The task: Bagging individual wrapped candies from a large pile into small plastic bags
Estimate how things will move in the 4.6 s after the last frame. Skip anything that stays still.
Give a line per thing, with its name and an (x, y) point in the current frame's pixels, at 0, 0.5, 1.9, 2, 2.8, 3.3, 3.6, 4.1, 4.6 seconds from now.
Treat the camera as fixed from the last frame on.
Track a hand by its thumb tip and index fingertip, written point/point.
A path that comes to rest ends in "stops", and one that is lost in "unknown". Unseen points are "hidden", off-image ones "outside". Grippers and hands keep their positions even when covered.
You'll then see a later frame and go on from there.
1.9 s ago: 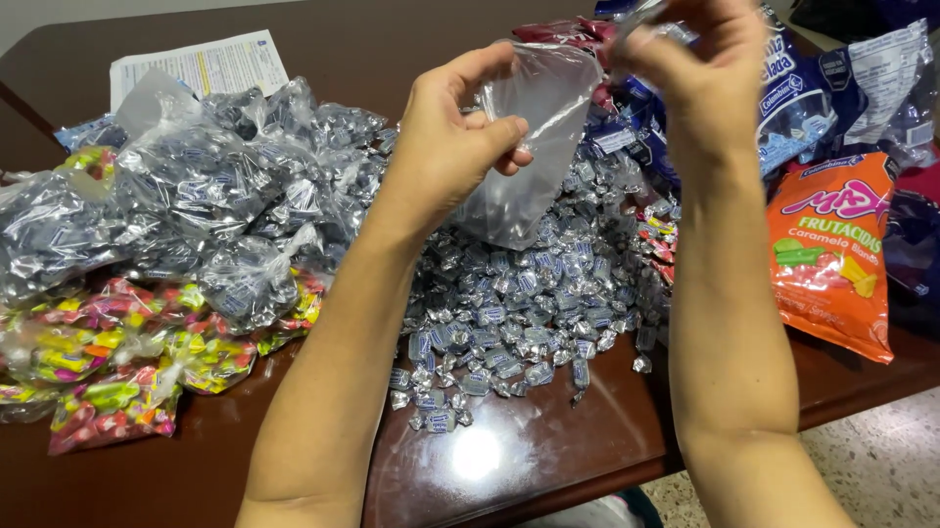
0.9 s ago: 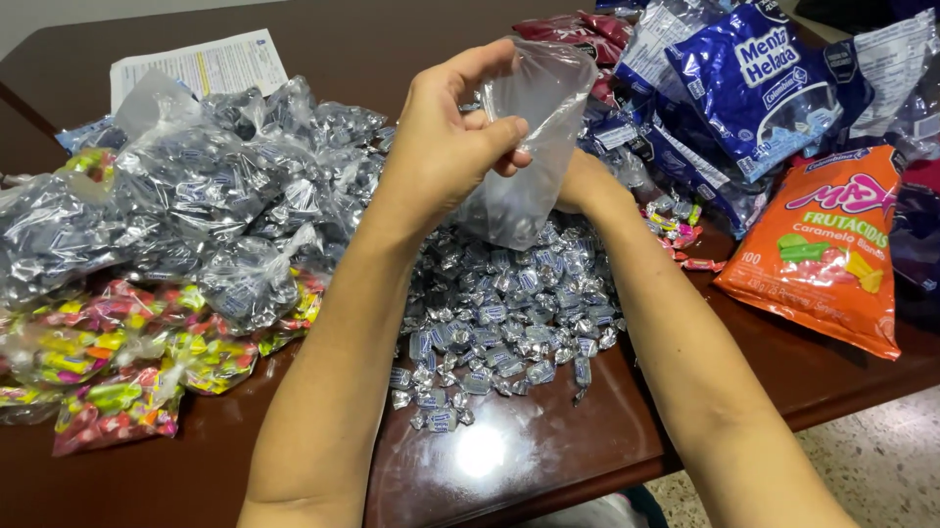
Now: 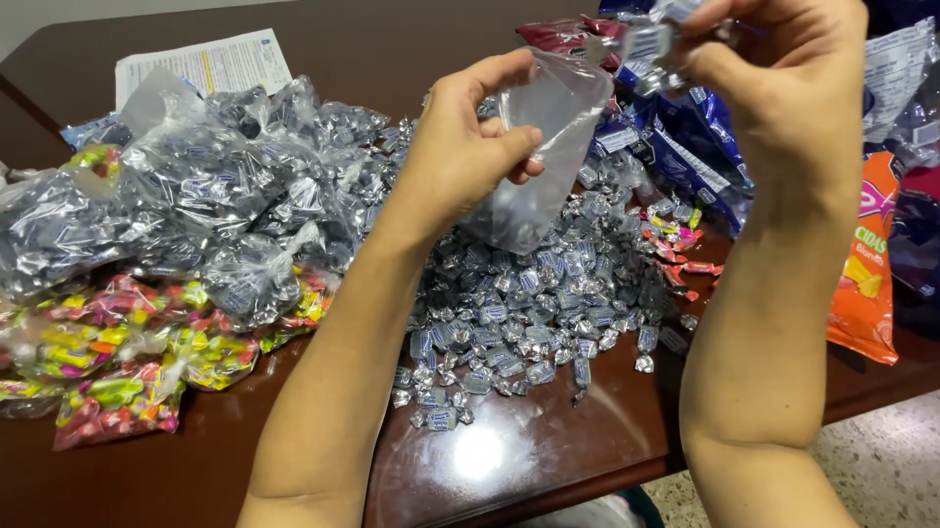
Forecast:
clear plastic bag: (540, 151) (535, 154) (527, 165) (524, 143) stops
handful of silver-wrapped candies: (649, 41) (605, 51) hidden hidden hidden hidden hidden hidden hidden
left hand: (536, 135)/(531, 54) (541, 137)/(535, 54) (532, 130)/(528, 57) (528, 119)/(507, 36) (513, 113)/(490, 43) (517, 113)/(494, 40) (518, 114)/(496, 44) (509, 112)/(489, 43) (508, 115)/(489, 42)
right hand: (677, 54)/(689, 24) (608, 115)/(620, 68) (575, 118)/(581, 85) (585, 52)/(614, 38) (529, 201)/(520, 174) (629, 29)/(629, 17) (561, 95)/(552, 58) (540, 227)/(540, 194) (563, 179)/(561, 168)

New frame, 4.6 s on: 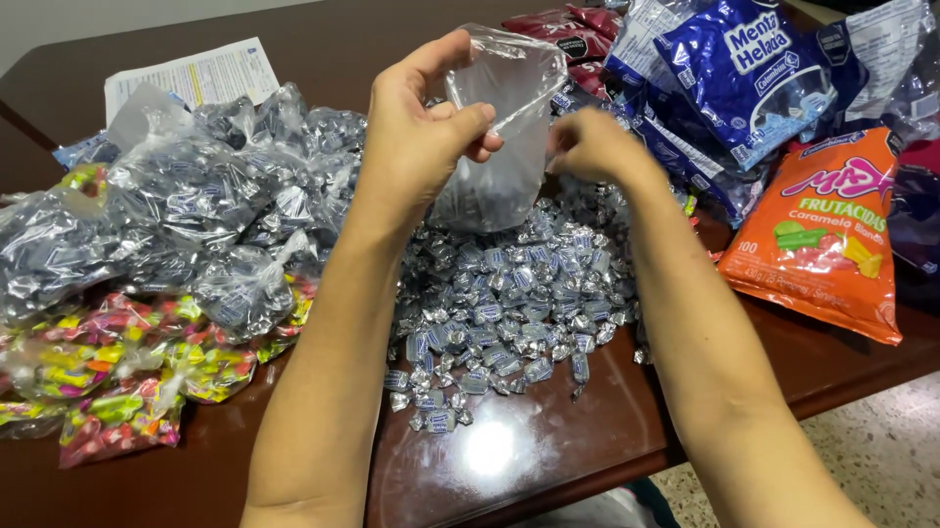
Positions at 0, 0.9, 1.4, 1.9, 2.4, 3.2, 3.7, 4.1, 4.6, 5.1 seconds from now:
clear plastic bag: (504, 132) (530, 142) (500, 136) (500, 137) (498, 136) (493, 165) (496, 156) (519, 168) (516, 94) (315, 43)
left hand: (488, 110)/(465, 37) (521, 130)/(511, 47) (491, 114)/(475, 41) (485, 112)/(473, 40) (486, 109)/(470, 38) (488, 109)/(473, 41) (492, 113)/(493, 53) (493, 54)/(506, 139) (484, 41)/(563, 74) (399, 13)/(433, 40)
right hand: (553, 171)/(550, 160) (590, 18)/(606, 2) (500, 182)/(497, 172) (494, 168)/(489, 167) (558, 91)/(558, 80) (536, 113)/(541, 101) (518, 145)/(531, 65) (547, 114)/(559, 117) (492, 149)/(542, 155) (560, 66)/(581, 120)

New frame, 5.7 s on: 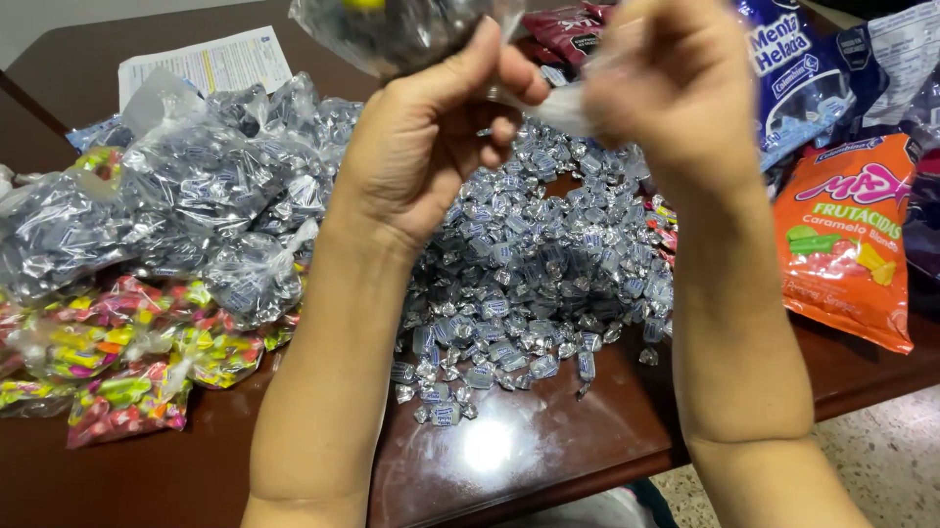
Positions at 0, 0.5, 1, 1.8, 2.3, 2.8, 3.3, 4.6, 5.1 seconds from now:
clear plastic bag: (411, 29) (453, 58) (452, 65) (540, 151) (520, 173) (513, 171) (494, 158) (510, 143) hidden
left hand: (495, 37)/(525, 78) (527, 90)/(522, 76) (486, 107)/(489, 126) (544, 103)/(549, 62) (528, 96)/(550, 57) (504, 90)/(494, 97) (494, 95)/(487, 111) (488, 76)/(488, 81) outside/(62, 24)
right hand: (574, 103)/(619, 63) (517, 134)/(517, 129) (555, 112)/(518, 92) (545, 95)/(540, 81) (528, 96)/(554, 53) (503, 114)/(536, 70) (512, 101)/(519, 87) (479, 199)/(485, 155) (205, 133)/(198, 79)

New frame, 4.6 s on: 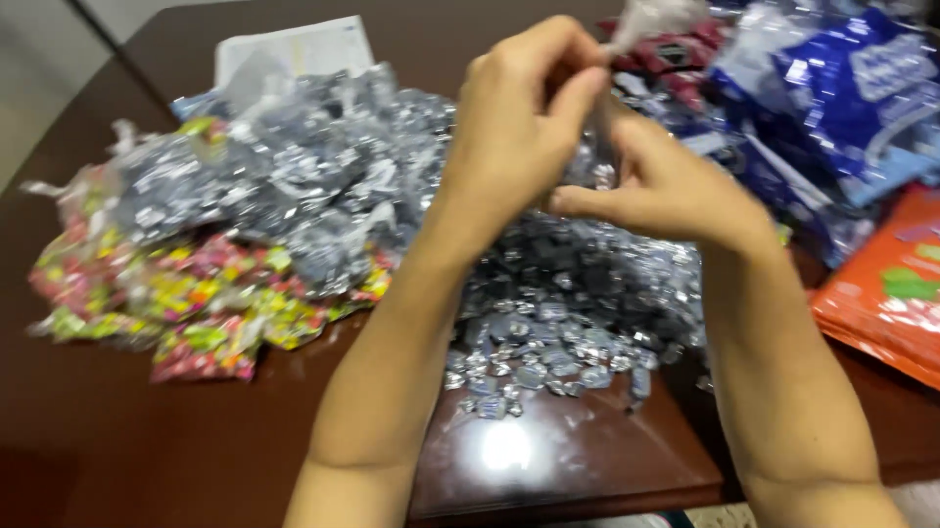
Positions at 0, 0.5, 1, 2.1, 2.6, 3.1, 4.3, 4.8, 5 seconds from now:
clear plastic bag: (590, 147) hidden hidden (285, 133) stops
clear plastic bag: hidden hidden hidden (754, 134) (736, 176) (672, 165) (610, 155) (606, 162) (613, 168)
handful of silver-wrapped candies: hidden hidden hidden hidden hidden hidden hidden (701, 82) (665, 100)
left hand: (593, 76)/(592, 80) outside outside (705, 159)/(685, 127) (756, 161)/(709, 111) (672, 83)/(625, 97) (575, 127)/(584, 121) (556, 154)/(603, 127) (566, 168)/(610, 127)
right hand: (558, 199)/(570, 155) (313, 109)/(312, 59) (344, 156)/(328, 84) (807, 92)/(786, 92) (721, 94)/(750, 73) (707, 114)/(751, 58) (652, 206)/(651, 192) (713, 61)/(727, 43) (675, 76)/(694, 57)

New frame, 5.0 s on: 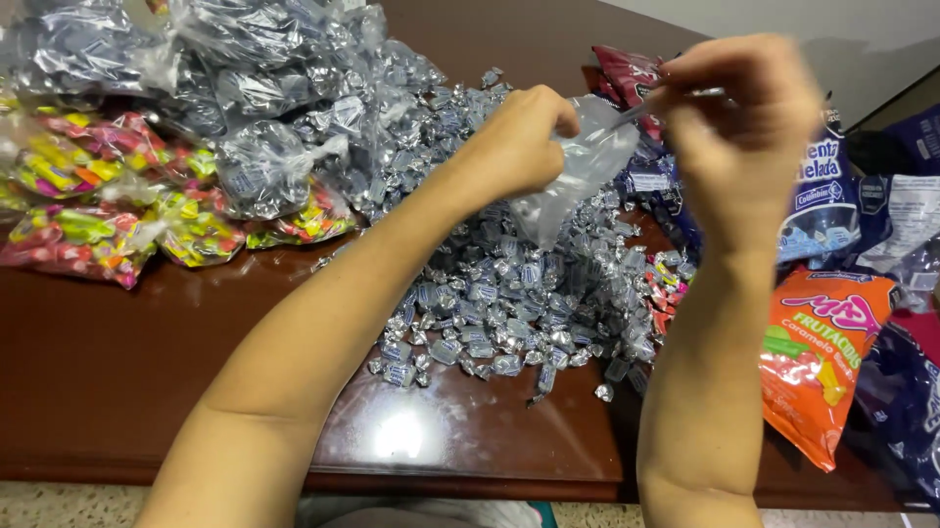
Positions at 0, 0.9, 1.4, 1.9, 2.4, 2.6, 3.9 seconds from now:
clear plastic bag: (576, 169) (566, 182) (561, 189) (581, 134) (554, 151) (558, 155) (571, 171)
left hand: (534, 156)/(583, 130) (548, 155)/(595, 110) (563, 161)/(604, 115) (562, 124)/(598, 59) (545, 122)/(587, 61) (546, 122)/(590, 64) (566, 150)/(615, 97)
right hand: (654, 91)/(675, 75) (617, 237)/(614, 223) (639, 129)/(652, 97) (645, 99)/(651, 54) (595, 233)/(599, 215) (596, 233)/(597, 216) (659, 119)/(692, 94)

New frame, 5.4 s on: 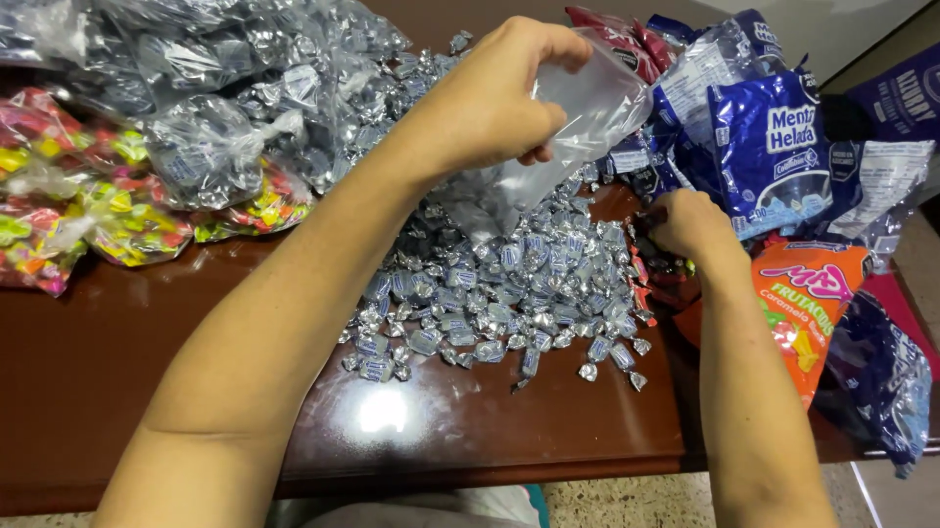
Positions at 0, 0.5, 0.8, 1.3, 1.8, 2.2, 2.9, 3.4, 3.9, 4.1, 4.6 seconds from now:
clear plastic bag: (566, 135) (565, 132) (563, 134) (565, 133) (566, 142) (532, 156) (539, 157) (526, 146) (531, 134) stops
handful of silver-wrapped candies: hidden hidden hidden (648, 244) (714, 102) (645, 80) hidden hidden hidden hidden hidden
handful of silver-wrapped candies: hidden hidden hidden hidden hidden hidden hidden hidden (597, 163) (596, 163) (661, 118)
left hand: (533, 115)/(589, 53) (533, 112)/(592, 54) (535, 114)/(589, 53) (535, 113)/(590, 51) (545, 127)/(597, 67) (543, 120)/(597, 84) (549, 120)/(585, 65) (517, 81)/(573, 59) (485, 74)/(544, 66) (486, 74)/(538, 75) (501, 85)/(555, 46)
right hand: (658, 233)/(646, 213) (696, 223)/(687, 224) (682, 246)/(688, 231) (649, 258)/(638, 250) (658, 115)/(691, 101) (594, 101)/(592, 76) (620, 87)/(588, 23) (639, 198)/(625, 177) (583, 172)/(600, 147) (592, 177)/(594, 164) (673, 122)/(663, 122)

